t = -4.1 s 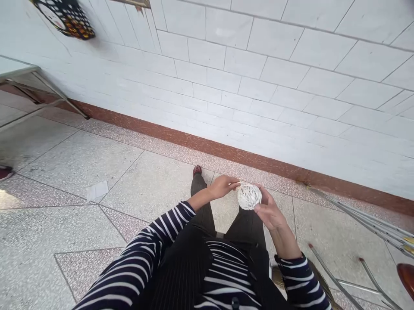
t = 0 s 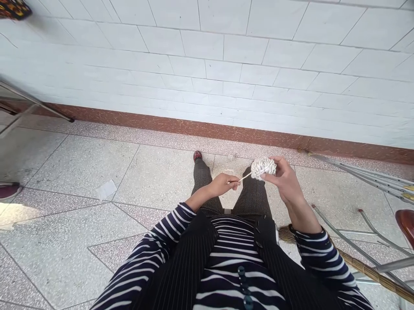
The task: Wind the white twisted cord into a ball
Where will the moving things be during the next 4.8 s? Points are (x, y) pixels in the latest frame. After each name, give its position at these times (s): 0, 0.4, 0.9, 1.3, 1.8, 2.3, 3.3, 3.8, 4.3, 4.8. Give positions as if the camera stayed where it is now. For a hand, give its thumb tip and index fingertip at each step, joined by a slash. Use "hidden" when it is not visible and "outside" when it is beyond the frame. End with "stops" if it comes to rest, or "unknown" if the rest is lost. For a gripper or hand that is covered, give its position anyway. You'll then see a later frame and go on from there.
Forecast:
ball of white twisted cord: (263, 168) (248, 167) (247, 180) (268, 164) (275, 169) (324, 160) (297, 128) (255, 146) (265, 138) (240, 183)
left hand: (240, 183)/(236, 191) (236, 177)/(231, 184) (235, 169)/(234, 175) (228, 170)/(229, 174) (217, 159)/(224, 157) (210, 158)/(215, 154) (234, 177)/(235, 182) (234, 170)/(235, 158) (242, 179)/(243, 184) (238, 167)/(234, 174)
right hand: (260, 174)/(268, 160) (242, 173)/(250, 161) (254, 188)/(248, 171) (271, 172)/(269, 155) (272, 185)/(277, 156) (327, 174)/(329, 147) (290, 136)/(293, 118) (255, 156)/(259, 135) (258, 149)/(269, 131) (245, 188)/(239, 175)

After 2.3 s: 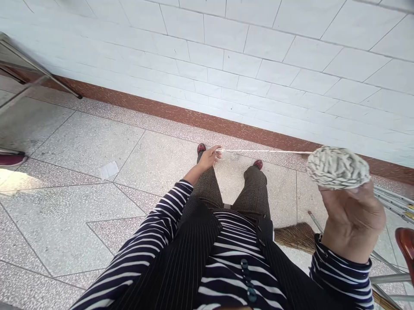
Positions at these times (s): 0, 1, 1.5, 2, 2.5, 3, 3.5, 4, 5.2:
ball of white twisted cord: (338, 168) (315, 132) (272, 144) (278, 139) (245, 180) (269, 161) (254, 169) (241, 191) (324, 176)
left hand: (217, 152)/(222, 148) (239, 174)/(239, 179) (240, 167)/(242, 155) (248, 176)/(248, 181) (246, 164)/(240, 170) (244, 174)/(240, 182) (241, 184)/(236, 190) (235, 181)/(235, 184) (228, 141)/(227, 146)
right hand: (345, 181)/(352, 154) (313, 138)/(319, 120) (270, 154)/(276, 134) (269, 148)/(284, 132) (250, 186)/(245, 172) (272, 164)/(275, 160) (250, 175)/(258, 165) (247, 194)/(243, 184) (332, 184)/(328, 161)

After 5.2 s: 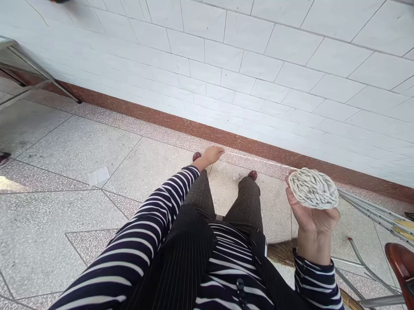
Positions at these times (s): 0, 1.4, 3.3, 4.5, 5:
ball of white twisted cord: (313, 189) (255, 177) (325, 198) (273, 179) (239, 207)
left hand: (223, 152)/(222, 156) (242, 189)/(239, 192) (221, 169)/(224, 169) (230, 202)/(225, 210) (234, 186)/(234, 191)
right hand: (318, 197)/(315, 174) (248, 185)/(257, 176) (337, 206)/(327, 184) (266, 184)/(279, 175) (242, 217)/(240, 195)

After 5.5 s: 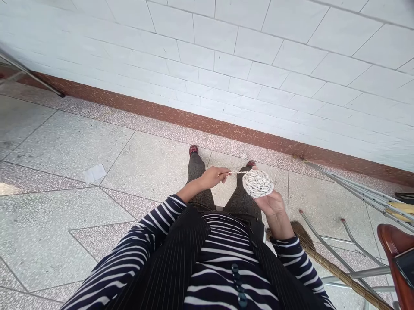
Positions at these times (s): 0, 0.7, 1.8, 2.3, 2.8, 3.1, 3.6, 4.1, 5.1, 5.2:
ball of white twisted cord: (257, 183) (273, 162) (240, 196) (246, 195) (245, 200) (242, 198) (286, 190) (286, 163) (320, 160) (292, 162)
left hand: (229, 175)/(229, 181) (229, 186)/(228, 189) (231, 177)/(235, 181) (226, 178)/(228, 180) (226, 182)/(229, 184) (223, 175)/(225, 174) (223, 154)/(227, 156) (238, 161)/(241, 155) (229, 152)/(233, 149) (240, 155)/(244, 146)
right hand: (262, 189)/(255, 171) (271, 168)/(274, 155) (246, 202)/(240, 186) (250, 202)/(243, 186) (250, 210)/(244, 192) (247, 209)/(241, 189) (292, 200)/(279, 168) (293, 170)/(287, 148) (336, 159)/(315, 140) (309, 163)/(293, 143)

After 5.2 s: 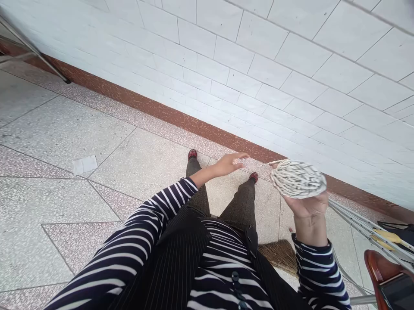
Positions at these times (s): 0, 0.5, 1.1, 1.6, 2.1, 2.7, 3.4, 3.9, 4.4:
ball of white twisted cord: (298, 179) (290, 185) (301, 185) (275, 190) (263, 192) (250, 190) (253, 204) (281, 198) (300, 209)
left hand: (245, 166)/(249, 158) (237, 163)/(238, 166) (242, 164)/(239, 168) (241, 169)/(244, 165) (251, 179)/(251, 179) (246, 166)/(248, 171) (238, 183)/(242, 184) (228, 153)/(233, 156) (224, 162)/(229, 167)
right hand: (315, 181)/(299, 162) (300, 189)/(287, 169) (317, 188)/(296, 170) (289, 187)/(270, 174) (268, 195)/(262, 183) (258, 195)/(246, 180) (266, 211)/(248, 194) (298, 201)/(273, 178) (326, 202)/(280, 182)

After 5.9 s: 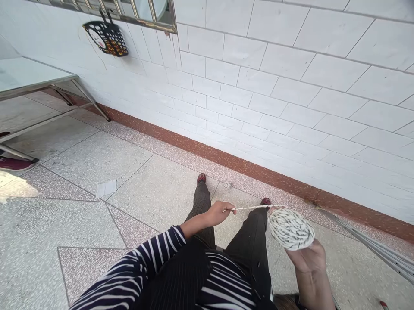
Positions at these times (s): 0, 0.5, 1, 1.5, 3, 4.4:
ball of white twisted cord: (291, 228) (295, 221) (300, 231) (277, 188) (293, 229) outside
left hand: (231, 210)/(236, 216) (234, 202)/(233, 210) (233, 185)/(232, 194) (247, 218)/(240, 228) (236, 195)/(239, 196) (229, 165)/(235, 164)
right hand: (303, 234)/(287, 207) (307, 227)/(293, 202) (313, 229)/(289, 199) (273, 192)/(280, 185) (298, 235)/(287, 209) unknown

